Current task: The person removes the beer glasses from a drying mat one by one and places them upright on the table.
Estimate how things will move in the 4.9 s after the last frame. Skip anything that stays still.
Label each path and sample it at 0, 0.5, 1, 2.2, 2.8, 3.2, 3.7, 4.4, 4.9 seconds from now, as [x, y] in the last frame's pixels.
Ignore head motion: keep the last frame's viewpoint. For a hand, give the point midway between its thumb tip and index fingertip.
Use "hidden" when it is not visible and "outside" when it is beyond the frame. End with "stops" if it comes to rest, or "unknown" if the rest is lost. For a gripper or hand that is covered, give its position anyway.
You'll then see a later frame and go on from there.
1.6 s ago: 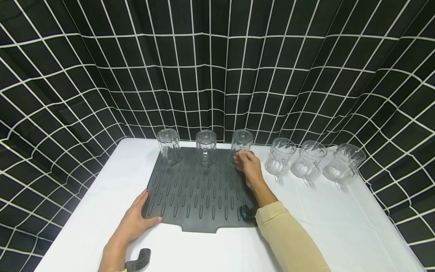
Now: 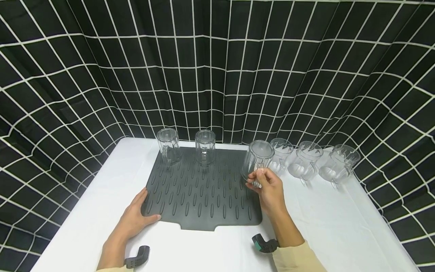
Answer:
clear glass beer mug: [258, 161] [264, 164] [259, 165] [259, 169] [259, 172] [256, 174] [251, 178] [240, 183] [232, 185]
left hand: [157, 202] [157, 202] [157, 203] [158, 202] [167, 191] [188, 182] [210, 180] [219, 182] [219, 183]
right hand: [260, 173] [264, 179] [261, 182] [258, 187] [256, 194] [252, 196] [246, 201] [234, 207] [227, 212]

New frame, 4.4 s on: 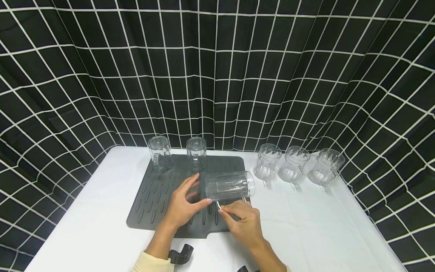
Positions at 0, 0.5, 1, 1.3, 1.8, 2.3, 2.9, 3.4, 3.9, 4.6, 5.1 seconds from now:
clear glass beer mug: [230, 187] [223, 190] [221, 190] [217, 184] [218, 181] [221, 182] [221, 186] [222, 189] [221, 191] [230, 187] [247, 184]
left hand: [209, 187] [209, 188] [209, 191] [205, 187] [206, 186] [212, 191] [215, 194] [216, 197] [219, 198] [211, 193] [192, 191]
right hand: [224, 211] [218, 216] [219, 214] [241, 195] [237, 197] [239, 197] [230, 205] [227, 209] [223, 214] [230, 209] [248, 205]

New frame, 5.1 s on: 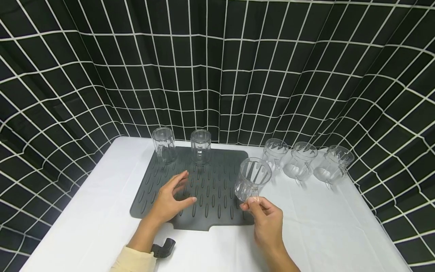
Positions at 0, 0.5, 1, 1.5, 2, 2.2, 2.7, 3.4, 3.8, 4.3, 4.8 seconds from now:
clear glass beer mug: [252, 180] [264, 181] [272, 181] [275, 183] [276, 182] [276, 183] [276, 185] stops
left hand: [196, 185] [175, 184] [159, 186] [146, 190] [143, 195] [144, 196] [148, 201] stops
right hand: [253, 202] [266, 201] [275, 201] [280, 202] [283, 203] [282, 203] [282, 204] [284, 203] [285, 203] [287, 204] [309, 198]

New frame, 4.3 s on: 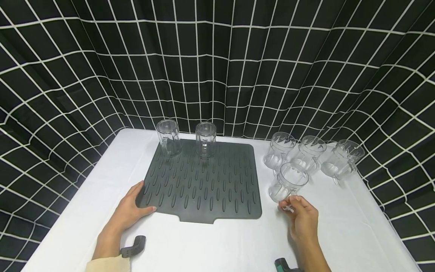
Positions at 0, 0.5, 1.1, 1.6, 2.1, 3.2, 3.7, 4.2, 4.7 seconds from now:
right hand: [293, 200] [316, 195] [331, 192] [303, 176] [272, 163] [236, 149] [225, 147] [215, 146] [206, 146]

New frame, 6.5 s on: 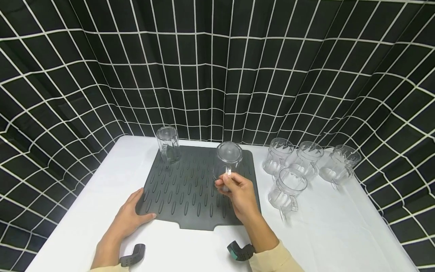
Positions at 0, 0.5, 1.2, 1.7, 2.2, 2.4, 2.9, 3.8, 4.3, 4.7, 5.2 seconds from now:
clear glass beer mug: [228, 162] [238, 169] [241, 169] [240, 170] [241, 174] [240, 176] [239, 177] [234, 180] [228, 182] [225, 182] [222, 176]
right hand: [225, 177] [235, 186] [243, 185] [243, 189] [238, 194] [237, 196] [234, 199] [227, 203] [222, 206] [222, 206] [249, 185]

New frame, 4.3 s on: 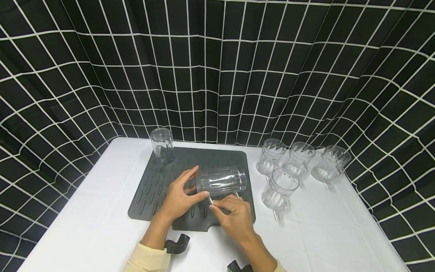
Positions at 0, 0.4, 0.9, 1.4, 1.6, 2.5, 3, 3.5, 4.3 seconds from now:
clear glass beer mug: [222, 182] [219, 182] [216, 176] [218, 174] [219, 174] [219, 180] [219, 182] [224, 179] [248, 170]
left hand: [207, 180] [206, 181] [202, 177] [206, 180] [208, 182] [212, 188] [214, 189] [208, 186] [174, 182]
right hand: [216, 206] [215, 206] [242, 185] [238, 187] [238, 187] [227, 197] [221, 202] [227, 200] [251, 191]

